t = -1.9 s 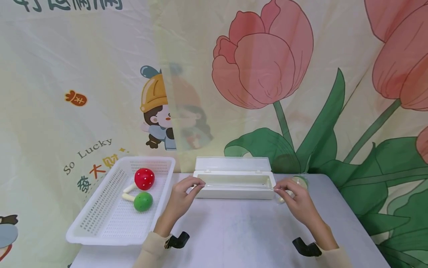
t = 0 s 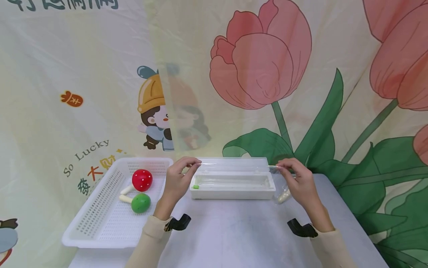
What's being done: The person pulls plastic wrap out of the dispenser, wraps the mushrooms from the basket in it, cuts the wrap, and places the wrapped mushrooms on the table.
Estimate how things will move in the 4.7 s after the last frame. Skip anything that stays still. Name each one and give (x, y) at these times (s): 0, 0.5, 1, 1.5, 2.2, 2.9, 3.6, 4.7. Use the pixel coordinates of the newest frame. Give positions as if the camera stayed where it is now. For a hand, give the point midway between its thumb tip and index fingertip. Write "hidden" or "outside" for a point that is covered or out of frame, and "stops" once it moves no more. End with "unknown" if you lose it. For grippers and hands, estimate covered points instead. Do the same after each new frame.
clear plastic wrap sheet: (236, 170) (237, 170) (238, 181) (237, 209) (233, 220) (236, 228) stops
left hand: (198, 164) (195, 165) (195, 182) (197, 223) (199, 252) (202, 246) (196, 214) (141, 182)
right hand: (277, 169) (279, 168) (283, 184) (283, 225) (270, 253) (268, 240) (261, 223) (265, 225)

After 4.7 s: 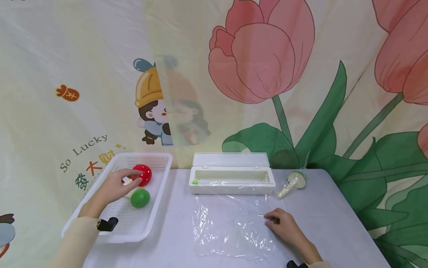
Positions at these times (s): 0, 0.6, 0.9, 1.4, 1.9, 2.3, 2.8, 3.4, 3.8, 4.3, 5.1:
green-capped toy mushroom: (137, 197) (137, 197) (137, 197) (135, 201) (141, 201) (145, 196) (149, 175) (182, 182) (218, 199) (241, 215) (243, 221)
left hand: (139, 178) (130, 188) (126, 193) (126, 199) (127, 202) (127, 197) (130, 184) (161, 190) (197, 205) (222, 218) (226, 224)

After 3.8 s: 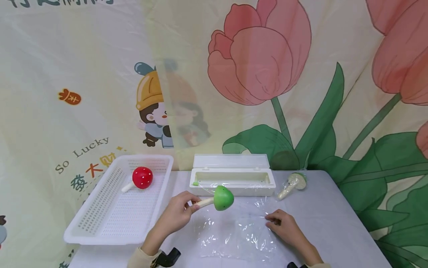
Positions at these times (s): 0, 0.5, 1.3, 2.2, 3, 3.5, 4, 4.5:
green-capped toy mushroom: (217, 199) (241, 215) (243, 222) stops
left hand: (198, 206) (222, 219) (226, 225) stops
right hand: (264, 222) (265, 223) (264, 223) (266, 224) (269, 256) (270, 258) (270, 259) (267, 262)

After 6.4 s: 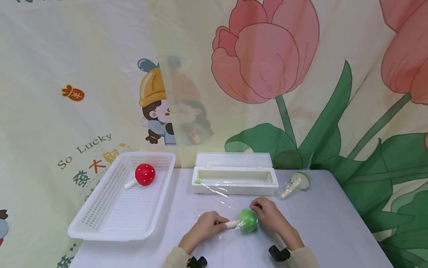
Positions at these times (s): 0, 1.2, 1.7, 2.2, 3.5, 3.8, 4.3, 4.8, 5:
green-capped toy mushroom: (242, 222) (243, 223) (243, 223) (241, 222) (235, 222) (233, 221) (235, 221) (236, 217) (237, 216)
clear plastic wrap sheet: (232, 215) (236, 224) (235, 219) (234, 215) (232, 215) (229, 213) (231, 213) (234, 209) (234, 208)
left hand: (227, 227) (227, 228) (228, 227) (227, 227) (204, 237) (204, 216) (216, 236) (217, 224) (217, 224)
right hand: (250, 209) (272, 254) (262, 221) (252, 212) (241, 220) (240, 220) (239, 218) (242, 215) (244, 216)

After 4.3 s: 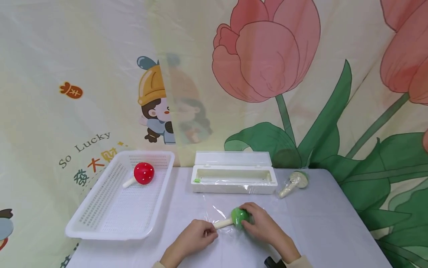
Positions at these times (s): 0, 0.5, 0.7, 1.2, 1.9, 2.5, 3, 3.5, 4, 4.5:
green-capped toy mushroom: (234, 220) (236, 216) (236, 216) (236, 218) (240, 218) (238, 212) (236, 207) stops
clear plastic wrap sheet: (231, 212) (233, 208) (234, 207) (234, 208) (236, 207) (234, 205) (232, 203) stops
left hand: (215, 235) (216, 223) (217, 223) (216, 225) (219, 225) (218, 220) (218, 217) (206, 198) (194, 182) (192, 182)
right hand: (239, 217) (242, 214) (244, 215) (242, 219) (242, 218) (240, 209) stops

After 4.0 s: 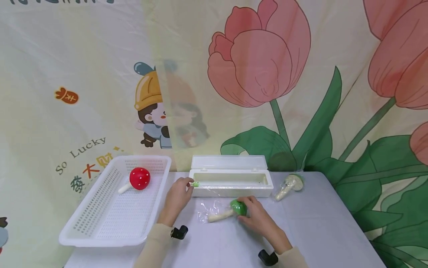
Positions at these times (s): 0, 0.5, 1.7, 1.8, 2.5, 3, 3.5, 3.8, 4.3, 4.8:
green-capped toy mushroom: (231, 211) (232, 209) (235, 208) (234, 206) (233, 203) (231, 205) (223, 207) stops
clear plastic wrap sheet: (226, 208) (227, 207) (229, 205) (229, 204) (228, 203) (226, 204) (216, 206) stops
left hand: (191, 186) (189, 186) (214, 217) (214, 217) (213, 214) (208, 210) (191, 191) (192, 185) stops
right hand: (237, 210) (237, 210) (237, 208) (236, 205) (235, 200) (234, 198) (212, 186) (204, 185) (193, 185) (192, 186)

